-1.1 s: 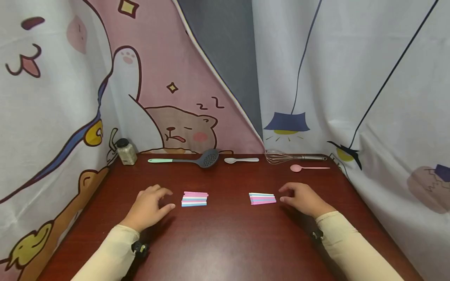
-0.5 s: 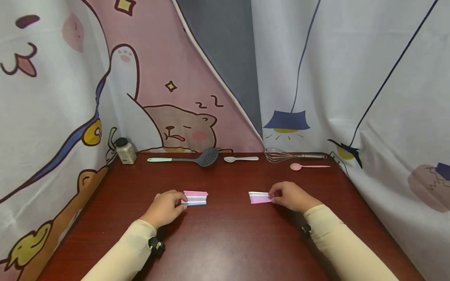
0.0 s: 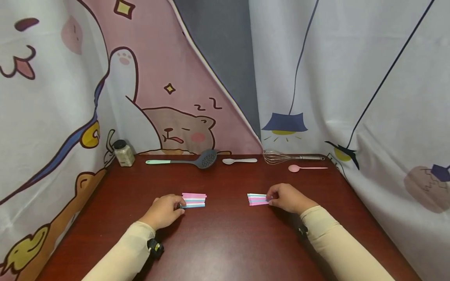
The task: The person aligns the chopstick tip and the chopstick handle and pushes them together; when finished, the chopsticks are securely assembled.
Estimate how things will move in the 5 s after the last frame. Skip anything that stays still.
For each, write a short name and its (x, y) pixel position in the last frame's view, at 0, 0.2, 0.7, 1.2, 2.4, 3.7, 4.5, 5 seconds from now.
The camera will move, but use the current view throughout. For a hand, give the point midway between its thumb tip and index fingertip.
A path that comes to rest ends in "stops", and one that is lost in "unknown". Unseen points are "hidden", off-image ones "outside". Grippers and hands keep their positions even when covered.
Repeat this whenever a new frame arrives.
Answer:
blue chopstick handle: (193, 207) (194, 207) (193, 207) (193, 208) (204, 202) (219, 203) stops
blue chopstick tip: (259, 199) (259, 199) (257, 198) (257, 198) (253, 196) (243, 200) stops
left hand: (189, 210) (189, 210) (188, 211) (188, 214) (198, 207) (215, 208) stops
right hand: (274, 202) (273, 203) (273, 203) (272, 203) (266, 198) (254, 200) stops

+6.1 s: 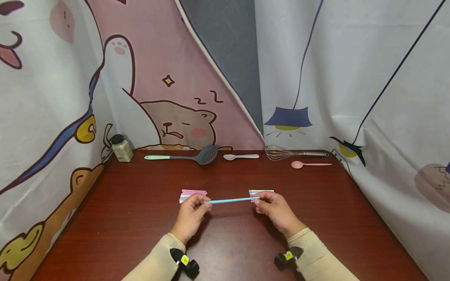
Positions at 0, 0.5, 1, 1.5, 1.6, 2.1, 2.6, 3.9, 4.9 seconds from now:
blue chopstick handle: (219, 201) (219, 201) (218, 201) (218, 201) (218, 201) (203, 189) (167, 179) (161, 186) (158, 189)
blue chopstick tip: (244, 199) (244, 200) (243, 200) (242, 200) (243, 200) (228, 184) (188, 171) (180, 175) (179, 176)
left hand: (215, 204) (215, 203) (212, 202) (212, 202) (212, 202) (196, 192) (161, 183) (154, 191) (188, 198)
right hand: (259, 201) (259, 201) (259, 200) (259, 201) (259, 201) (264, 196) (280, 186) (282, 188) (275, 197)

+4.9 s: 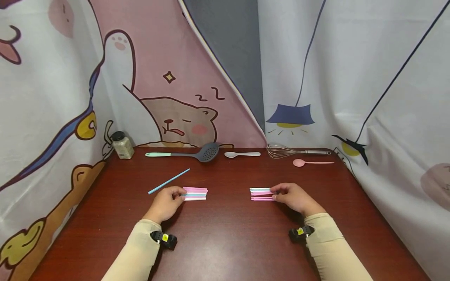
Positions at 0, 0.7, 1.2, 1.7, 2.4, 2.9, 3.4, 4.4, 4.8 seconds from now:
blue chopstick handle: (195, 195) (195, 195) (195, 195) (191, 196) (190, 196) (188, 197) (193, 196) (208, 199) (207, 199)
blue chopstick tip: (261, 190) (261, 190) (261, 190) (260, 191) (261, 192) (261, 192) (255, 190) (238, 196) (237, 196)
left hand: (189, 196) (190, 197) (189, 197) (189, 198) (188, 198) (187, 199) (192, 197) (207, 198) (206, 198)
right hand: (277, 195) (276, 195) (277, 196) (278, 197) (279, 197) (279, 197) (274, 193) (259, 198) (258, 198)

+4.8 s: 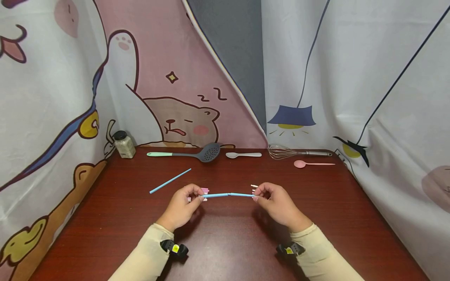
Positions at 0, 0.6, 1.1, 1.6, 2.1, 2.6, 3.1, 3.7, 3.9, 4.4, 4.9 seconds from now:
blue chopstick handle: (216, 195) (216, 195) (217, 196) (217, 193) (217, 192) (216, 194) (202, 185) (163, 175) (160, 176) (162, 182) (162, 183)
blue chopstick tip: (241, 194) (242, 196) (243, 197) (243, 193) (243, 191) (242, 192) (229, 182) (184, 165) (180, 168) (182, 173) (182, 172)
white chopstick tip: (255, 186) (255, 186) (255, 186) (255, 186) (255, 186) (255, 186) (255, 186) (255, 186) (255, 186) (255, 186) (263, 189)
left hand: (207, 198) (207, 197) (208, 198) (209, 195) (210, 194) (210, 196) (195, 188) (156, 179) (153, 181) (155, 185) (170, 186)
right hand: (260, 199) (259, 200) (260, 200) (258, 194) (259, 193) (258, 194) (264, 188) (277, 186) (277, 188) (278, 191) (279, 194)

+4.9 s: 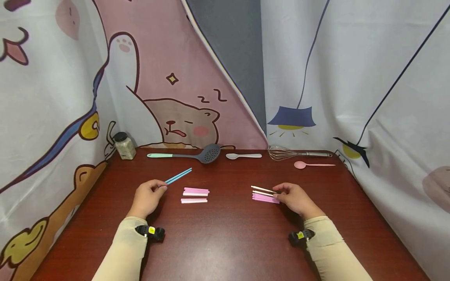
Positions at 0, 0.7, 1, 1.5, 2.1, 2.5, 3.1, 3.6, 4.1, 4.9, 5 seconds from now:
white chopstick handle: (194, 202) (194, 202) (197, 202) (195, 205) (200, 198) (209, 196) (216, 199) stops
white chopstick tip: (263, 189) (265, 189) (263, 194) (264, 195) (264, 192) (248, 193) (244, 198) stops
left hand: (170, 187) (194, 202) (194, 204) (192, 206) (198, 202) (206, 199) (212, 202) stops
right hand: (279, 195) (279, 199) (279, 199) (281, 201) (281, 198) (268, 197) (263, 201) stops

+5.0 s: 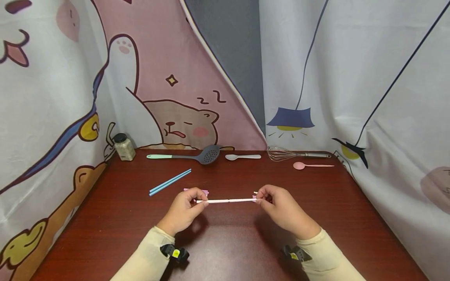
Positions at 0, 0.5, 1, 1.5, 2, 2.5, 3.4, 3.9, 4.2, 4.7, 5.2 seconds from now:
white chopstick handle: (217, 201) (217, 199) (218, 193) (217, 195) (216, 194) (202, 186) (169, 176) (159, 177) (156, 178) (155, 180) (158, 183)
white chopstick tip: (243, 200) (244, 197) (245, 192) (243, 193) (242, 193) (228, 184) (192, 168) (182, 169) (177, 169) (176, 172) (180, 173)
white chopstick tip: (256, 192) (256, 192) (256, 192) (256, 192) (256, 192) (256, 192) (264, 195) stops
left hand: (212, 203) (211, 200) (210, 195) (210, 196) (208, 195) (195, 189) (163, 180) (153, 181) stops
right hand: (262, 202) (258, 198) (259, 194) (259, 195) (257, 194) (268, 186) (283, 199) (285, 201) stops

